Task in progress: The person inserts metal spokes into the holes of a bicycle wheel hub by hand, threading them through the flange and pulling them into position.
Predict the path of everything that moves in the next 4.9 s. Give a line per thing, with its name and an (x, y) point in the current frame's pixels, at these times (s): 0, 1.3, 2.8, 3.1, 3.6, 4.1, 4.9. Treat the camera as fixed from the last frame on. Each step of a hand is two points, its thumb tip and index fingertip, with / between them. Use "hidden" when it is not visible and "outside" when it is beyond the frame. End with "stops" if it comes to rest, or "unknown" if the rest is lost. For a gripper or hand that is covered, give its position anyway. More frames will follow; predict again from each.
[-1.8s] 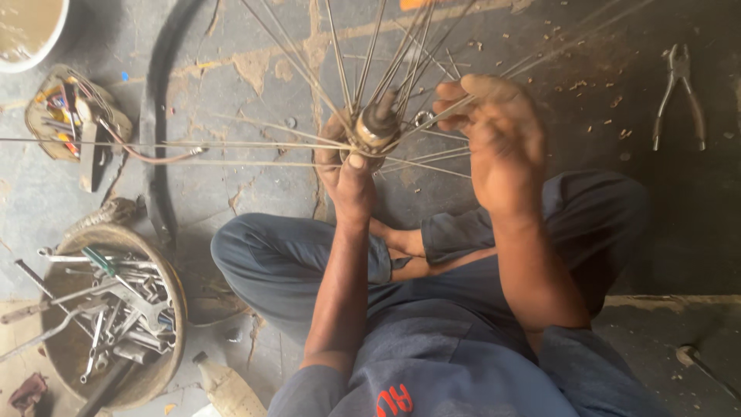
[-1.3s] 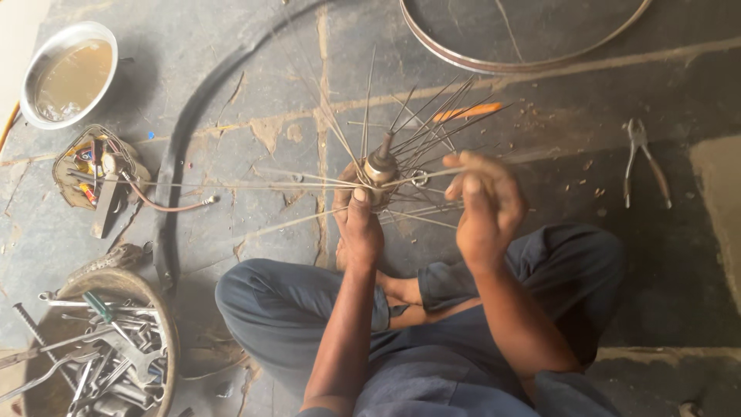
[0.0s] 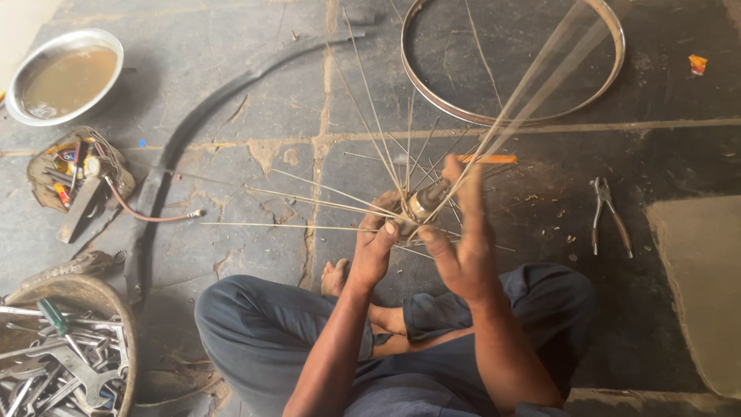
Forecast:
bicycle wheel hub with spokes: (419, 206) (390, 167) (415, 198) (390, 181) (397, 189) (397, 187) (402, 179)
thin metal spoke: hidden hidden hidden hidden (503, 173) (541, 183) (532, 182)
left hand: (389, 225)/(396, 193) (380, 192)/(374, 152) (405, 218)/(404, 178) (378, 205)/(378, 174) (385, 208)/(381, 172) (387, 207)/(384, 175) (384, 202)/(374, 173)
right hand: (429, 230)/(486, 164) (412, 232)/(422, 227) (498, 192)/(484, 173) (544, 181)/(531, 157) (455, 193)/(437, 191) (483, 184)/(475, 182) (457, 191)/(456, 187)

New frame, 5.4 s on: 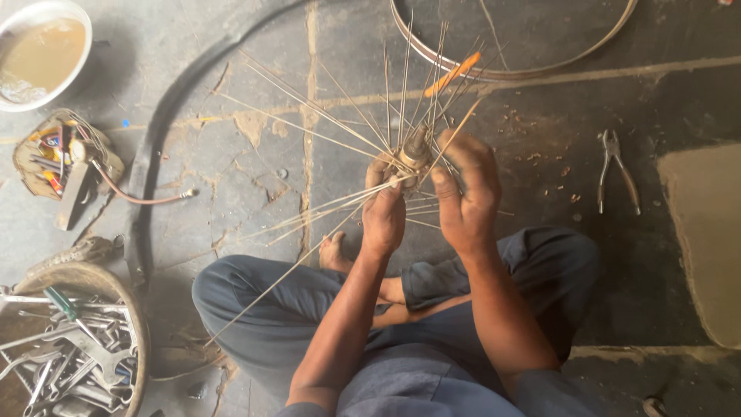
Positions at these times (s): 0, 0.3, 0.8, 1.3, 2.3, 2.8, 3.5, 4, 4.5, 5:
bicycle wheel hub with spokes: (411, 156) (401, 159) (403, 154) (403, 164) (439, 150) (464, 176) (471, 162) (458, 176) (450, 181) (425, 181)
thin metal spoke: (454, 137) (440, 192) (420, 273) stops
left hand: (394, 182)/(398, 154) (389, 185)/(390, 151) (367, 190)/(384, 154) (380, 193)/(380, 153) (426, 144)/(424, 138) (473, 174)/(451, 140) (434, 199)/(428, 185) (432, 196)/(435, 195) (443, 203)/(483, 210) (375, 185)/(388, 154)
right hand: (432, 169)/(450, 134) (427, 176)/(446, 140) (399, 193)/(391, 167) (415, 189)/(416, 161) (456, 172)/(469, 140) (499, 150)/(514, 117) (507, 132)/(503, 120) (493, 149)/(491, 140) (483, 156)/(486, 147) (523, 148)/(513, 136)

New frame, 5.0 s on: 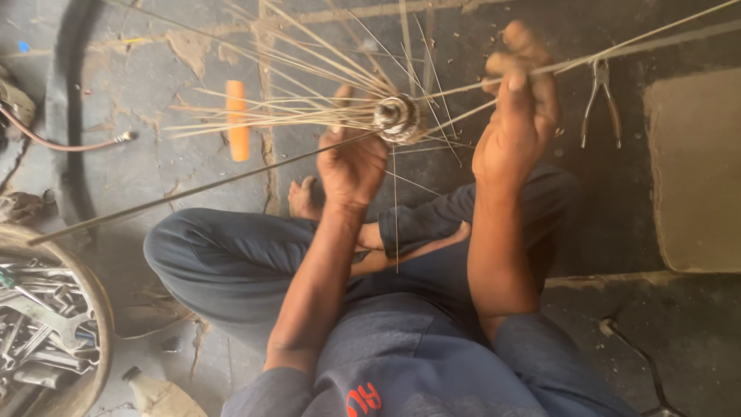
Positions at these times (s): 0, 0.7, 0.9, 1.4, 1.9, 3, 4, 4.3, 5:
bicycle wheel hub with spokes: (397, 119) (346, 131) (356, 134) (368, 131) (350, 121) (288, 118) (289, 142) (307, 152) (347, 152)
thin metal spoke: (556, 72) (467, 84) (436, 89) (420, 94) hidden hidden (339, 246) stops
left hand: (339, 127)/(353, 86) (296, 123)/(285, 110) (307, 122)/(310, 117) (312, 124)/(309, 120) (300, 120)/(306, 112) (227, 116)/(234, 95) (244, 114)/(263, 99) (259, 118)/(279, 106) (311, 122)/(325, 114)
right hand: (516, 77)/(503, 61) (414, 98)/(416, 77) (393, 108)/(397, 70) (355, 140)/(352, 91) (515, 65)/(483, 43) (365, 181)/(366, 178) (384, 124)/(381, 118) (411, 107)/(408, 101) (382, 164)/(378, 136)

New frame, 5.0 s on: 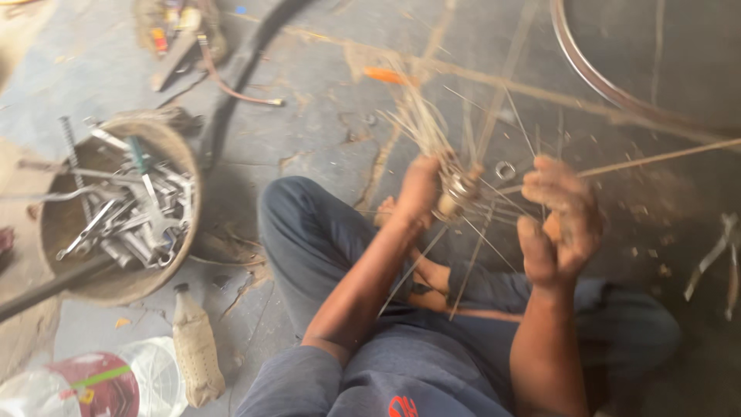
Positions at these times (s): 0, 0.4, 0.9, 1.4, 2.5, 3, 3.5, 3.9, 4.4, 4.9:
bicycle wheel hub with spokes: (456, 193) (463, 200) (443, 177) (421, 166) (427, 163) (457, 175) (476, 205) (492, 215) (491, 220) (472, 210)
thin metal spoke: hidden hidden hidden hidden hidden hidden (617, 67) (624, 177) (697, 157) outside
left hand: (439, 156)/(452, 155) (449, 156)/(462, 154) (421, 139)/(438, 138) (395, 126)/(421, 123) (400, 122)/(426, 118) (423, 134)/(435, 127) (453, 146)/(455, 141) (470, 155)/(469, 142) (474, 165)/(475, 156) (462, 154)/(463, 147)
right hand: (520, 212)/(527, 188) (524, 258)/(483, 210) (465, 207)/(471, 193) (461, 205)/(468, 191) (474, 206)/(477, 206) (476, 201)/(487, 167) (510, 202)/(497, 193) (536, 195)/(529, 188) (582, 189)/(575, 198) outside

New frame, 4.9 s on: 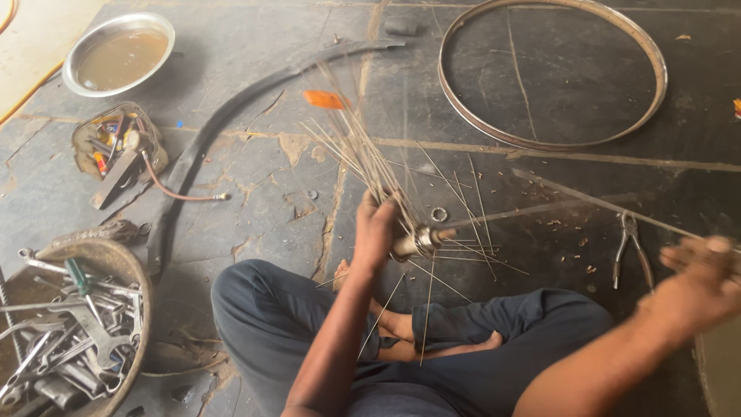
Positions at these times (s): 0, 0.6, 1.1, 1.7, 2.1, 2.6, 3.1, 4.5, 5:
bicycle wheel hub with spokes: (416, 242) (364, 213) (324, 212) (339, 196) (378, 196) (370, 200) (379, 224) (325, 198) (349, 192)
thin metal spoke: (631, 213) (566, 254) (499, 245) stops
thin metal spoke: hidden hidden hidden (357, 329) (402, 322) (382, 241) (521, 192) (397, 222) (387, 239)
left hand: (395, 195)/(397, 190) (345, 168)/(356, 164) (304, 173)/(330, 168) (306, 168)/(335, 155) (312, 159)/(365, 146) (325, 164)/(361, 156) (348, 174)/(382, 175) (282, 175)/(315, 166) (314, 168)/(349, 161)
right hand: (725, 249)/(700, 253) (629, 247)/(627, 249) (464, 257)/(461, 247) (436, 307)/(430, 285) (423, 295)/(415, 275) (378, 265)/(396, 233) (453, 210)/(448, 210) (418, 234)/(418, 232) (394, 257)/(395, 263)

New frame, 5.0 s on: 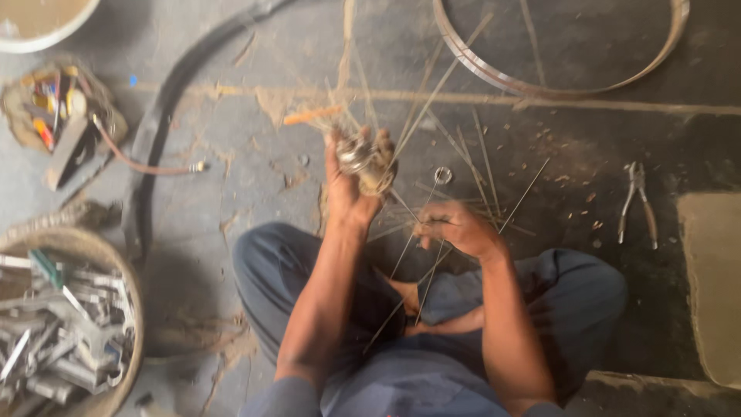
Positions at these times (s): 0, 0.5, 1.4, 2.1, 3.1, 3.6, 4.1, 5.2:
bicycle wheel hub with spokes: (367, 164) (365, 159) (388, 180) (404, 193) (418, 194) (437, 204) (461, 218) (452, 225)
thin metal spoke: hidden hidden hidden hidden (446, 205) (478, 202) (586, 231) (540, 219)
left hand: (326, 140)/(365, 129) (323, 141)/(355, 131) (352, 152)/(379, 150) (372, 161)/(388, 156) (384, 164)/(392, 161) (407, 174)/(404, 167) (438, 186)/(433, 167) (428, 183)/(428, 180)
right hand: (421, 230)/(421, 236) (414, 217)/(414, 220) (405, 213)/(416, 212) (413, 217)/(419, 207) (434, 206)/(436, 203) (487, 196)/(492, 196) (673, 237)/(665, 219) (609, 200)/(593, 207)

